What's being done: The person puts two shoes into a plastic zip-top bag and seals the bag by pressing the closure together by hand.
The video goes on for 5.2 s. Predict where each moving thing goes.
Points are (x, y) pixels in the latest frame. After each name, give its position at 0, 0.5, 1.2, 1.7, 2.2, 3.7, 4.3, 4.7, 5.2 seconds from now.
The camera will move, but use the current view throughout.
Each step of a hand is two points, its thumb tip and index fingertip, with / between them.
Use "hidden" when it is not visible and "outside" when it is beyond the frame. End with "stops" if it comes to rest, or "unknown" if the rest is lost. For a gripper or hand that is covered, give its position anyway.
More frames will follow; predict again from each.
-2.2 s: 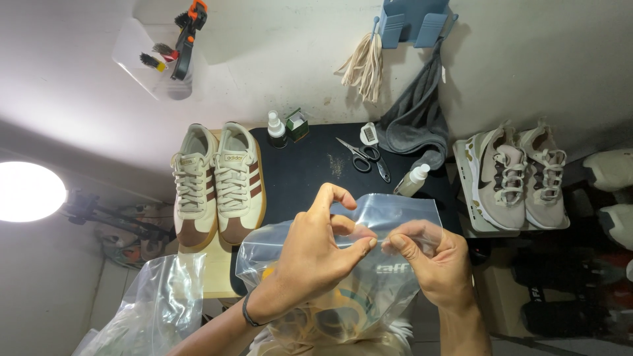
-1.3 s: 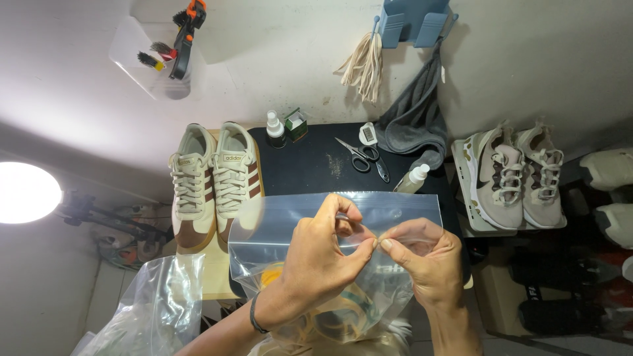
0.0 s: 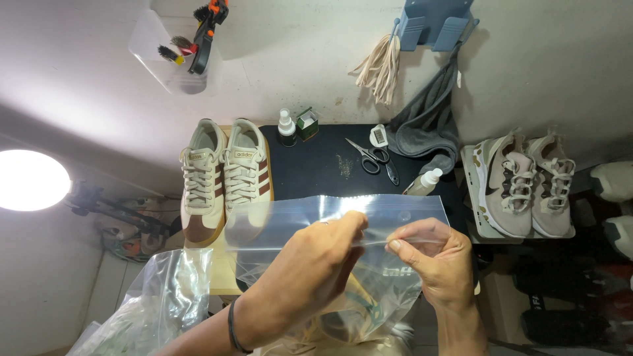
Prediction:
clear zip-top bag with yellow sneakers: (348, 275) (343, 277) (336, 277) (335, 277) (335, 277) (328, 278) (325, 281) (314, 284) (313, 280)
left hand: (354, 246)/(360, 238) (351, 247)/(351, 230) (334, 247)/(330, 229) (326, 245)/(321, 226) (317, 248)/(318, 228) (296, 261)/(292, 256) (300, 253)/(286, 263) (301, 264)/(292, 273) (303, 261)/(284, 262)
right hand: (390, 244)/(399, 238) (389, 247)/(398, 241) (385, 247)/(394, 240) (388, 245)/(396, 241) (389, 245)/(395, 239) (392, 244)/(398, 238) (357, 245)/(374, 233) (314, 260)/(314, 260) (306, 264)/(311, 267)

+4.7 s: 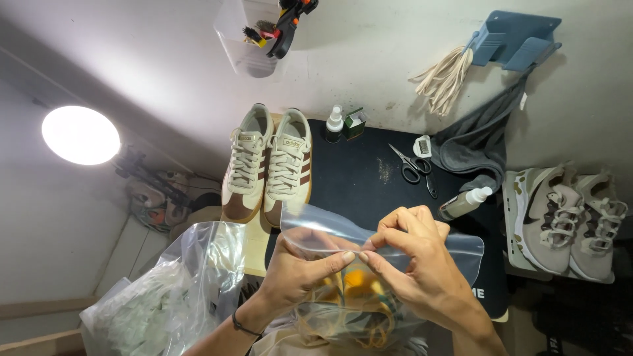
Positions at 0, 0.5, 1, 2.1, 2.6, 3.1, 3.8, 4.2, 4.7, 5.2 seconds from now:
clear zip-top bag with yellow sneakers: (362, 277) (360, 273) (369, 272) (375, 272) (374, 272) (371, 270) (370, 287) (362, 305) (366, 320) (364, 327)
left hand: (353, 255)/(343, 262) (352, 253)/(333, 251) (339, 247)/(317, 233) (305, 236)/(303, 227) (301, 234)/(301, 231) (292, 225)/(306, 221) (308, 262)/(317, 245) (308, 272)/(327, 245) (331, 269)/(341, 281) (315, 265)/(314, 285)
right hand: (363, 254)/(362, 254) (356, 257)/(361, 260) (383, 252)/(389, 260) (446, 256)/(457, 239) (448, 252)/(442, 255) (474, 252)/(461, 255) (481, 252)/(457, 261) (380, 330)/(390, 268) (411, 324)/(420, 270) (435, 277)/(465, 276)

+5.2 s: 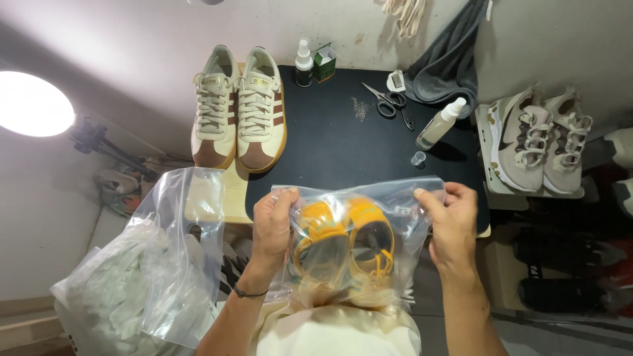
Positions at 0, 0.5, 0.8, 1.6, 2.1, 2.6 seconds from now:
clear zip-top bag with yellow sneakers: (352, 247) (348, 252) (351, 252) (365, 240) (366, 218) (347, 185)
left hand: (295, 191)/(297, 210) (297, 200)/(290, 207) (296, 209)/(317, 208) (304, 206)/(325, 227) (297, 245)/(328, 248) (253, 223)/(263, 182)
right hand: (419, 192)/(447, 187) (360, 251)/(329, 200) (363, 262)/(346, 216) (372, 229)/(354, 205) (391, 176)/(375, 151) (425, 155)/(392, 152)

